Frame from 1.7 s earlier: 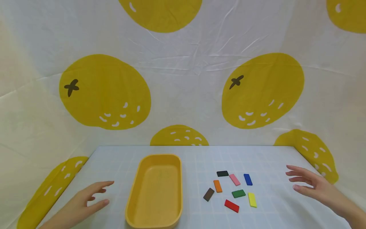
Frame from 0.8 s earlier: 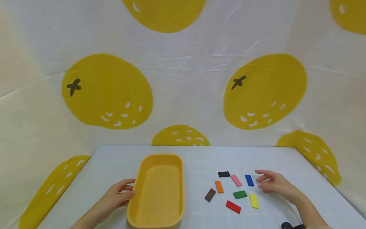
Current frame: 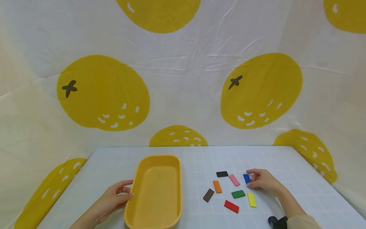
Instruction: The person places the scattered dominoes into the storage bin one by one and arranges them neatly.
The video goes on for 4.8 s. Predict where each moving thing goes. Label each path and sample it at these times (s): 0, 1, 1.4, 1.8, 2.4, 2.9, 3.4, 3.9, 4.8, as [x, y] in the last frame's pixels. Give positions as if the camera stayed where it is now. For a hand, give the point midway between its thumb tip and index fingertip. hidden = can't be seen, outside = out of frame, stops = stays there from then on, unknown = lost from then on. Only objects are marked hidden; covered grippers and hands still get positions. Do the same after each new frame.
blue domino: [247, 179] [246, 177] [241, 173] [235, 170] [223, 167] [211, 164] [199, 163] [185, 163] [166, 163]
right hand: [248, 181] [246, 180] [242, 176] [235, 172] [223, 169] [211, 167] [198, 165] [184, 165] [164, 166]

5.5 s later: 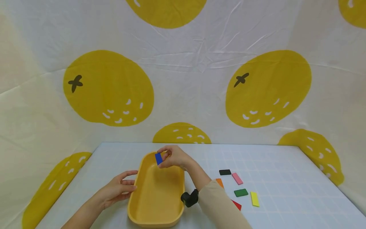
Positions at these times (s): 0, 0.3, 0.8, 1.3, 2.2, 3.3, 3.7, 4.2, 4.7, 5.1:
blue domino: [159, 159] [157, 158] [150, 160] [146, 165] [154, 173] stops
right hand: [156, 162] [154, 161] [148, 163] [144, 169] [152, 176] [156, 162] [166, 160] [181, 161] [194, 163] [206, 163]

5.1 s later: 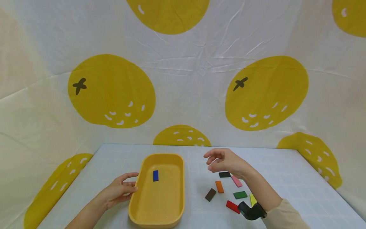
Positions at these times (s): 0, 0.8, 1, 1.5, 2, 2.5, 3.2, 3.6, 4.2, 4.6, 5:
yellow domino: [253, 200] [253, 200] [253, 200] [253, 200] [253, 200] [253, 200] [253, 200] [253, 200] [254, 201] [250, 196] [241, 190]
right hand: [206, 164] [233, 171] [239, 175] [250, 185] [258, 194] [260, 198] [260, 199] [256, 202] [252, 204] [249, 200] [240, 194]

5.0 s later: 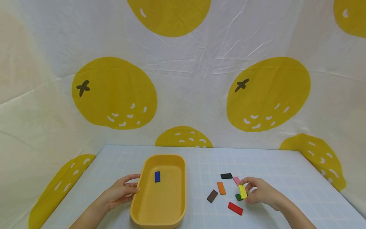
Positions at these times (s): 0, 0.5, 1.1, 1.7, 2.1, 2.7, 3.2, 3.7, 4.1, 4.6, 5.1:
yellow domino: [242, 191] [226, 185] [205, 176] [185, 167] [175, 165] [165, 163] [160, 164] [163, 172] [163, 175] stops
right hand: [242, 195] [224, 188] [203, 179] [183, 170] [173, 169] [162, 166] [158, 168] [160, 175] [161, 179] [161, 173] [166, 161]

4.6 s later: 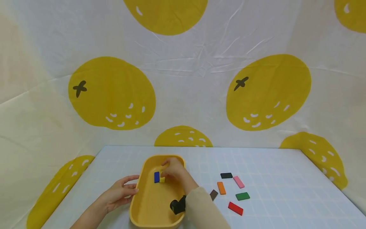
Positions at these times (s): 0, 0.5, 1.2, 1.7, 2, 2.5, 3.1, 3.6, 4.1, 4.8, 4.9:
right hand: [160, 174] [165, 162] [182, 168] [197, 172] [207, 175] [222, 178] [241, 189] [247, 195] [246, 198] stops

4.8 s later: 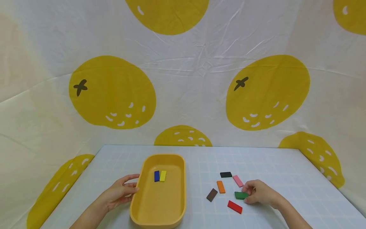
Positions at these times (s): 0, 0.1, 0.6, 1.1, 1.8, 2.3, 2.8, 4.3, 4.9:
green domino: [241, 195] [240, 194] [233, 186] [222, 175] [208, 167] [199, 162] [188, 160] [150, 168] [150, 179]
right hand: [244, 200] [243, 198] [235, 186] [225, 176] [211, 169] [201, 164] [190, 160] [152, 168] [151, 179]

